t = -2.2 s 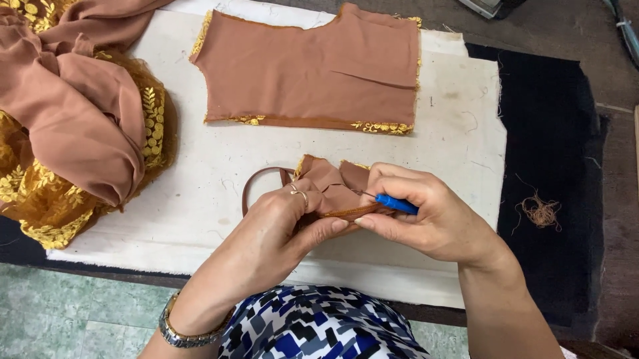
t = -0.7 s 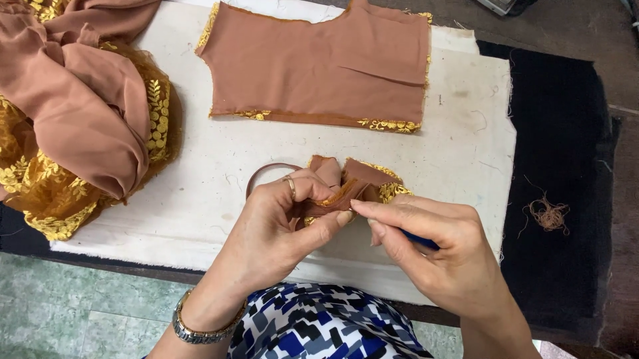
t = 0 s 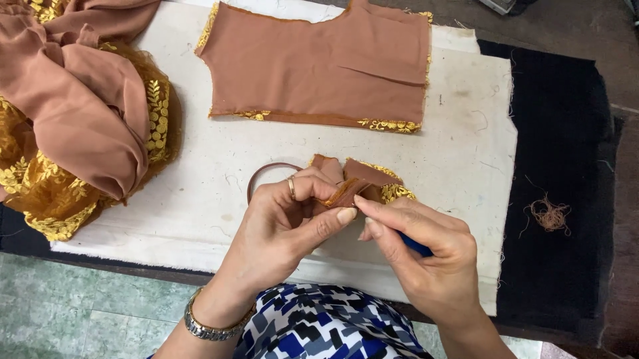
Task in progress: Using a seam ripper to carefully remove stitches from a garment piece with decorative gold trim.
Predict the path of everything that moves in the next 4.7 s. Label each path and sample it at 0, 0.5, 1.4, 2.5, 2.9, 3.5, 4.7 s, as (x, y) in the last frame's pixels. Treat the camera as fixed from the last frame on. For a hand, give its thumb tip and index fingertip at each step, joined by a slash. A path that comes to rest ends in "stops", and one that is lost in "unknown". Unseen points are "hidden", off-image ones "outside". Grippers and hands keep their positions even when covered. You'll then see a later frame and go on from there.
blue seam ripper: (411, 242) (409, 240) (386, 217) (414, 210) (398, 211) (575, 252) (416, 208)
left hand: (351, 213)/(348, 214) (357, 211)/(355, 216) (340, 190)/(341, 185) (348, 195)/(360, 192) (337, 206)/(343, 210) (320, 196)/(323, 197) (333, 208)/(353, 205)
right hand: (368, 224)/(356, 201) (372, 218)/(366, 196) (346, 217)/(350, 216) (375, 208)/(381, 213) (380, 202)/(377, 215) (555, 234)/(555, 236) (378, 208)/(370, 201)

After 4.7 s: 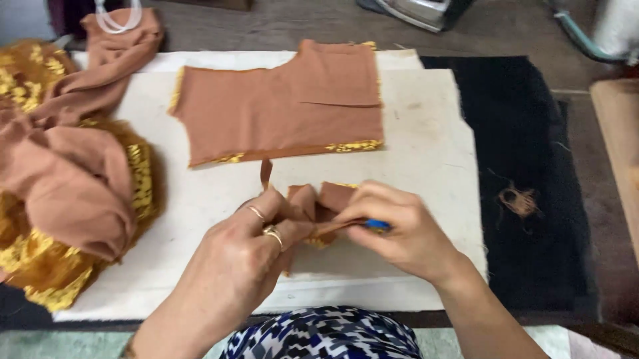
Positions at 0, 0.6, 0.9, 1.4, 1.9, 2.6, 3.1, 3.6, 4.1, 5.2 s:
blue seam ripper: (375, 224) (360, 268) (360, 267) (361, 244) (361, 225) (373, 231) (367, 261) (365, 262) stops
small brown garment piece with gold trim and strap: (318, 211) (304, 213) (305, 214) (300, 220) (297, 220) (306, 217) (306, 213) stops
left hand: (296, 239)/(314, 233) (279, 237)/(278, 255) (286, 239)/(281, 256) (283, 240)/(283, 258) (275, 235)/(269, 259) (277, 235)/(294, 246) (288, 250)/(295, 251) (296, 252)/(293, 253) stops
right hand: (342, 230)/(332, 226) (323, 256)/(307, 219) (323, 256)/(307, 225) (358, 206)/(342, 186) (328, 253)/(317, 214) (341, 232)/(333, 217) (330, 254)/(313, 232) (326, 254)/(312, 235) stops

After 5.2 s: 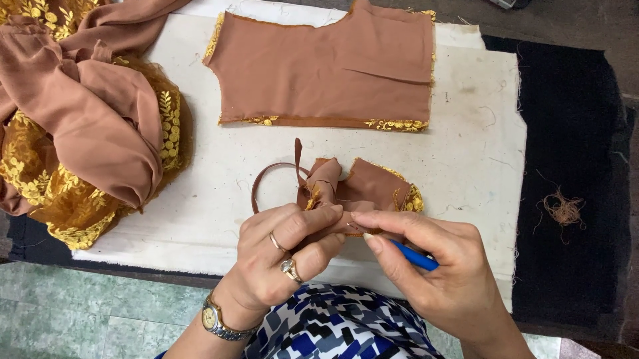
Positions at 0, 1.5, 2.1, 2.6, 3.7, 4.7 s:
blue seam ripper: (411, 255) (397, 255) (408, 258) (407, 257) (401, 256) (417, 221)
left hand: (340, 231)/(336, 235) (342, 228)/(341, 229) (341, 229)/(341, 231) (341, 229)/(343, 233) (341, 231)/(344, 232) (326, 212)/(337, 220)
right hand: (369, 241)/(357, 218) (365, 235)/(361, 209) (370, 239)/(365, 210) (370, 239)/(363, 212) (368, 237)/(365, 210) (378, 221)/(382, 213)

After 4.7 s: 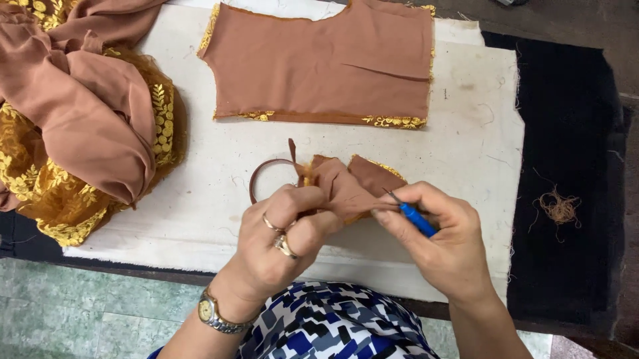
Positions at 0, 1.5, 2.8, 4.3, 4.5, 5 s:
blue seam ripper: (415, 218) (502, 191) (608, 235) (438, 215) (435, 215) (437, 248)
small brown garment piece with gold trim and strap: (344, 186) (337, 201) (348, 202) (356, 194) stops
left hand: (324, 208)/(335, 216) (265, 186)/(264, 211) (316, 212)/(326, 201) (365, 228)/(354, 238) (367, 233)/(356, 238) (362, 230)/(357, 231)
right hand: (376, 217)/(380, 210) (477, 178)/(478, 183) (586, 218)/(582, 210) (394, 211)/(397, 222) (392, 209)/(394, 220) (397, 234)/(376, 211)

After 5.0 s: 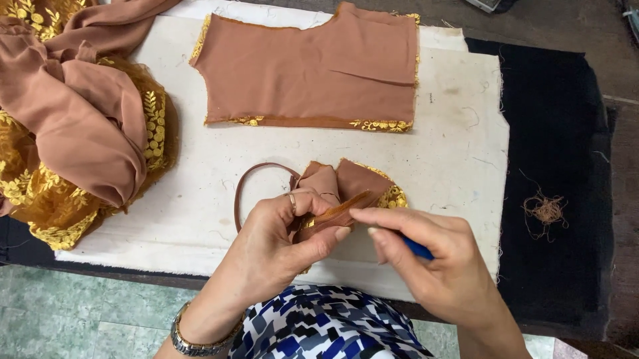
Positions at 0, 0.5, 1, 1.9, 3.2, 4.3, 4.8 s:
blue seam ripper: (415, 246) (405, 245) (399, 245) (389, 231) (393, 221) (394, 206) (406, 200)
left hand: (345, 231)/(341, 232) (343, 232)/(338, 234) (346, 231)/(338, 234) (334, 231)/(331, 236) (335, 231)/(330, 232) (306, 236)/(329, 226) (347, 222)/(316, 241)
right hand: (377, 233)/(357, 211) (370, 238)/(353, 217) (364, 232)/(352, 217) (338, 235)/(348, 218) (357, 224)/(362, 226) (362, 220)/(362, 226) (370, 203)/(372, 206)

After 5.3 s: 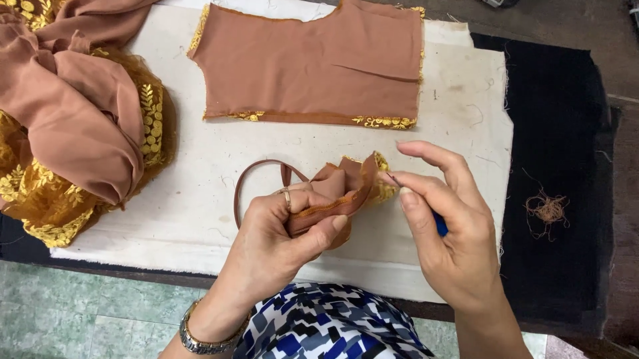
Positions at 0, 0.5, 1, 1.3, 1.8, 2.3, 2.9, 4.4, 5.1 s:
blue seam ripper: (437, 220) (413, 242) (413, 246) (413, 249) (409, 255) (389, 230) (368, 205) (516, 197) (559, 262)
small brown garment piece with gold trim and strap: (344, 191) (344, 193) (344, 194) (343, 194) (345, 194) (345, 196) (345, 194) (338, 201) (338, 203)
left hand: (340, 218)/(338, 228) (340, 220)/(346, 213) (340, 221)/(348, 216) (340, 221)/(344, 225) (342, 219)/(352, 214) (342, 216)/(338, 222) (357, 223)/(360, 222) (297, 191)/(300, 214) (301, 215)/(302, 208)
right hand: (407, 194)/(388, 175) (372, 229)/(354, 208) (372, 231)/(353, 211) (371, 232)/(351, 212) (370, 233)/(354, 208) (365, 231)/(360, 206) (380, 212)/(364, 205) (495, 186)/(497, 189) (552, 250)/(554, 243)

